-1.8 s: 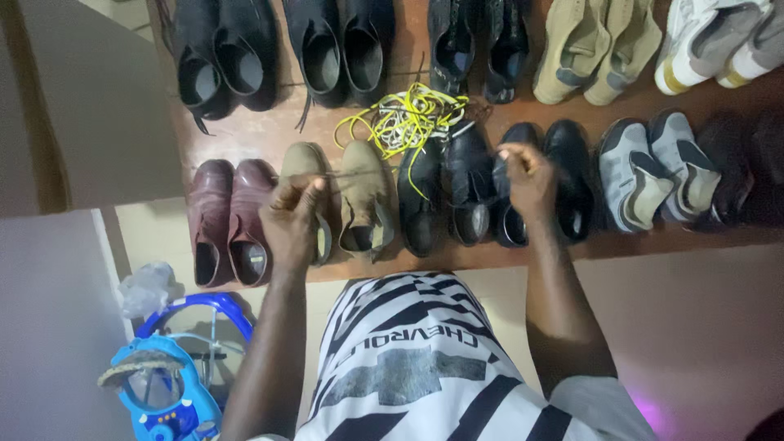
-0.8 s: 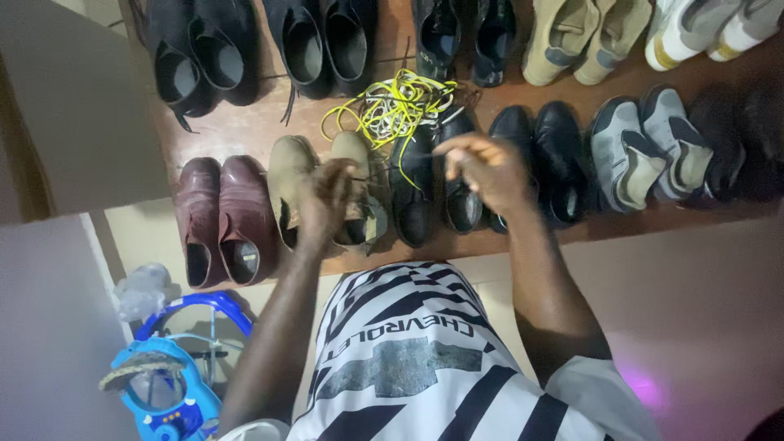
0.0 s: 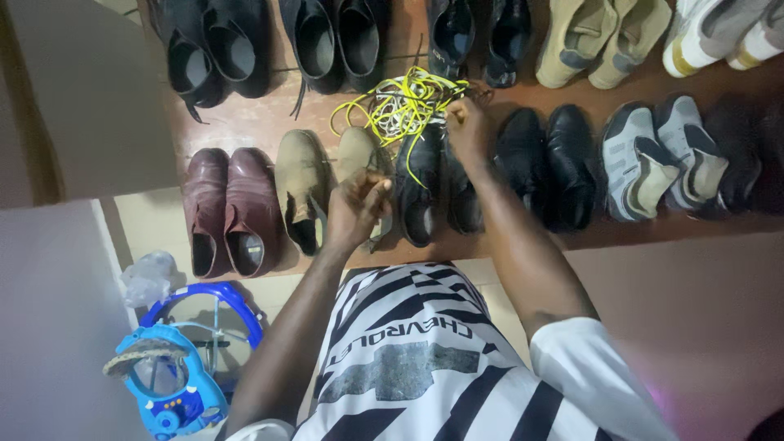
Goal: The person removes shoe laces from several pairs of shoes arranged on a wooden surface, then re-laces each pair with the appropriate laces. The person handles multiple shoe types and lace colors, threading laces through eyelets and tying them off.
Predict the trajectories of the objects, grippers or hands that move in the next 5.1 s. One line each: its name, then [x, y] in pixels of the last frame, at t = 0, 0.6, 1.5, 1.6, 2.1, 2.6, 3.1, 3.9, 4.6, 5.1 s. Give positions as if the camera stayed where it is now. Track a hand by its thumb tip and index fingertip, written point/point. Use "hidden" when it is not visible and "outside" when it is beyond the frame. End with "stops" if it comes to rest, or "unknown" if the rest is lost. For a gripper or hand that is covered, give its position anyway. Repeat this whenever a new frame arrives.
black shoelaces: [410, 153] [400, 157] [397, 189] [373, 192] [383, 204] [382, 206] [380, 221] [374, 169] [389, 276] [522, 183]
left hand: [386, 187]/[387, 192] [372, 192]/[373, 197] [364, 197]/[368, 198] [361, 203]/[365, 197] [376, 226]/[376, 208] [370, 226]/[388, 210] [380, 235]/[387, 225] [53, 193]/[54, 188] [402, 239]/[380, 165] [401, 205]/[403, 212]
right hand: [446, 111]/[446, 109] [435, 114]/[443, 112] [490, 206]/[467, 187] [472, 227]/[454, 193] [400, 215]/[393, 206] [390, 220]/[382, 218] [395, 234]/[386, 233] [541, 185]/[523, 187] [393, 272]/[389, 253] [734, 147]/[729, 143]

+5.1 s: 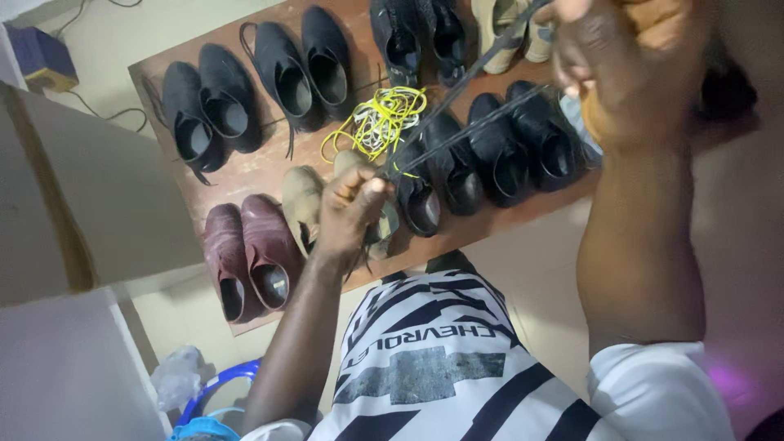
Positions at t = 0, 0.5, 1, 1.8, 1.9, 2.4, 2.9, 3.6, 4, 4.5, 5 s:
black shoelaces: [459, 113] [458, 134] [447, 118] [437, 27] [421, 31] [390, 46] [375, 57] stops
black sneaker: [398, 39] [398, 39] [398, 39] [398, 39] [398, 39] [398, 39] [400, 18] [411, 33] [412, 32] [404, 42] [404, 42]
left hand: [379, 183]/[383, 191] [437, 136]/[443, 131] [440, 41]/[446, 46] [409, 142]/[397, 121] [410, 144]/[396, 119] [411, 96]/[381, 62] [397, 99]/[369, 72] [398, 75]/[382, 60] [399, 63]/[383, 48] [400, 142]/[384, 121] [415, 159]/[404, 140]
right hand: [574, 3]/[576, 7] [502, 101]/[499, 77] [466, 136]/[446, 133] [444, 21]/[428, 32] [421, 8]/[408, 13] [386, 44]/[394, 14] [399, 54]/[400, 16] [424, 63]/[431, 12] [434, 58]/[429, 14] [413, 109]/[423, 96] [412, 133]/[421, 129]

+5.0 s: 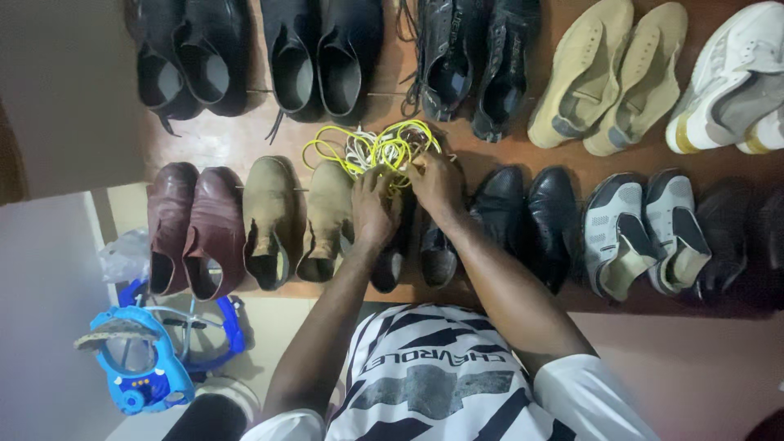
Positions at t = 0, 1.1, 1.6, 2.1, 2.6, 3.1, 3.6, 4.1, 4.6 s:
yellow shoelaces: [377, 149] [310, 224] [283, 234] [315, 231] [321, 241] [322, 256] [314, 276] [305, 283] [330, 274]
left hand: [396, 196]/[391, 171] [246, 314]/[264, 292] [213, 333]/[245, 314] [289, 258]/[307, 248] [332, 288]/[342, 281] [297, 293]/[324, 265] [278, 275]/[309, 269] [298, 306]/[316, 260] [363, 305]/[359, 304]
right hand: [404, 164]/[415, 163] [444, 186]/[437, 175] [393, 168]/[398, 167] [353, 287]/[352, 283] [342, 276]/[332, 263] [323, 287]/[321, 291] [327, 316]/[328, 301] [328, 294]/[324, 282] [331, 285]/[328, 281]

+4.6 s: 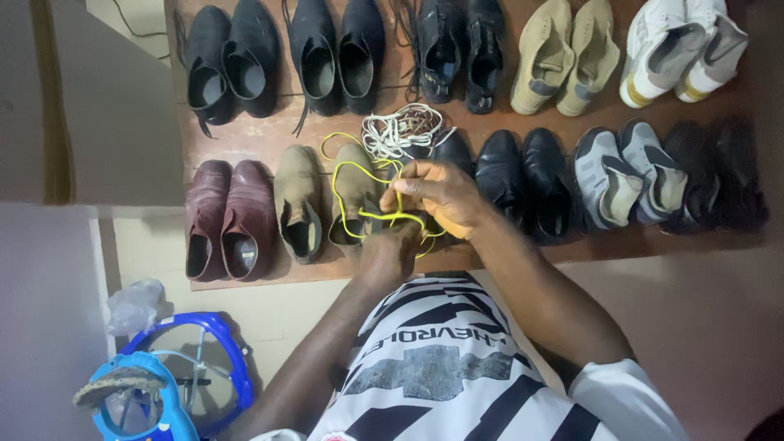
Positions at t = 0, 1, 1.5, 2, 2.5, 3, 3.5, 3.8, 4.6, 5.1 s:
yellow shoelaces: [390, 206] [380, 205] [395, 216] [396, 207] [402, 206] [389, 200] [442, 157] [513, 129] [503, 159] [700, 101]
left hand: [420, 235]/[415, 237] [355, 168]/[371, 157] [349, 149]/[362, 145] [398, 187]/[414, 168] [409, 193]/[426, 182] [264, 149]/[272, 137] [175, 173]/[172, 168] [253, 170]/[253, 165] [535, 223]/[525, 201] [542, 138]/[531, 151]
right hand: [404, 186]/[398, 191] [397, 229]/[394, 232] [411, 212]/[409, 209] [410, 189]/[411, 191] [423, 193]/[411, 187] [437, 209]/[423, 221] [632, 146]/[602, 161] outside/[757, 101] [569, 167]/[560, 138] outside

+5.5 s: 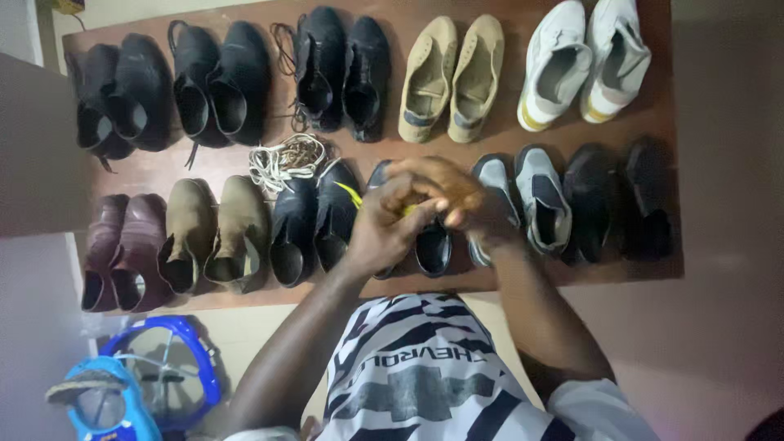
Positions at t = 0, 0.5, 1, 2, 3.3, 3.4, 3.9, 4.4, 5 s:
yellow shoelaces: [398, 206] [443, 144] [465, 100] [404, 66] stops
black sneaker: [365, 78] [365, 78] [365, 78] [365, 78] [365, 78] [358, 83] [333, 70] [292, 88] [292, 88]
beige canvas sneaker: [428, 80] [428, 80] [427, 64] [420, 62] [420, 70] stops
left hand: [440, 202]/[442, 196] [412, 73]/[406, 61] [422, 113]/[406, 84] [420, 117]/[408, 97] [352, 231]/[353, 217] [346, 247]/[346, 232] [313, 282]/[311, 267] [277, 261]/[275, 248] [253, 256]/[258, 243]
right hand: [470, 217]/[417, 171] [440, 150]/[426, 151] [470, 112]/[475, 105] [421, 71]/[433, 37] [365, 145]/[381, 114] [353, 122]/[381, 78] [352, 98]/[373, 64] [385, 213]/[379, 209] [284, 173]/[281, 156]

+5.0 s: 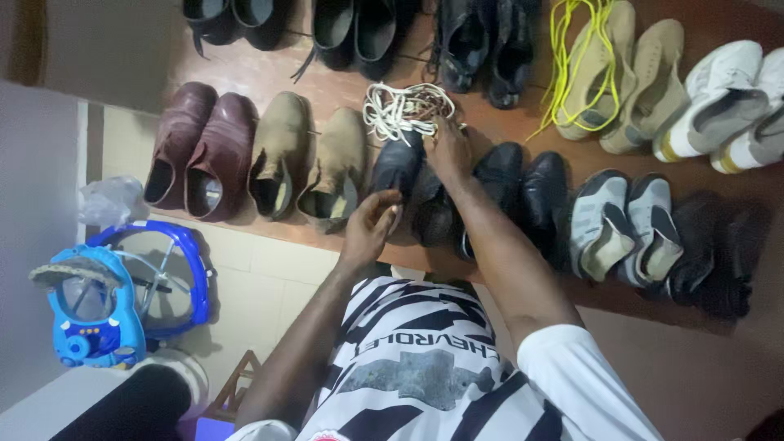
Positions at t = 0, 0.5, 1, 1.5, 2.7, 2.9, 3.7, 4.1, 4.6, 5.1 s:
white shoelaces: [402, 110] [411, 119] [435, 164] [421, 156] [382, 157] [376, 166] [408, 197] [424, 186] [422, 195] [454, 177]
left hand: [394, 207]/[397, 194] [398, 194]/[401, 184] [395, 179]/[401, 172] [306, 158]/[320, 157] [340, 233]/[344, 194] [375, 191]/[386, 179] [306, 83]/[333, 96] [449, 194]/[456, 204] [400, 107]/[421, 109] [483, 186]/[495, 189]
right hand: [430, 131]/[437, 113] [439, 132]/[445, 128] [530, 173]/[522, 168] [716, 154]/[736, 130] [405, 119]/[410, 122] [394, 185]/[394, 185] [458, 238]/[463, 239] [451, 231]/[455, 232] [449, 265]/[454, 263] [509, 227]/[532, 180]

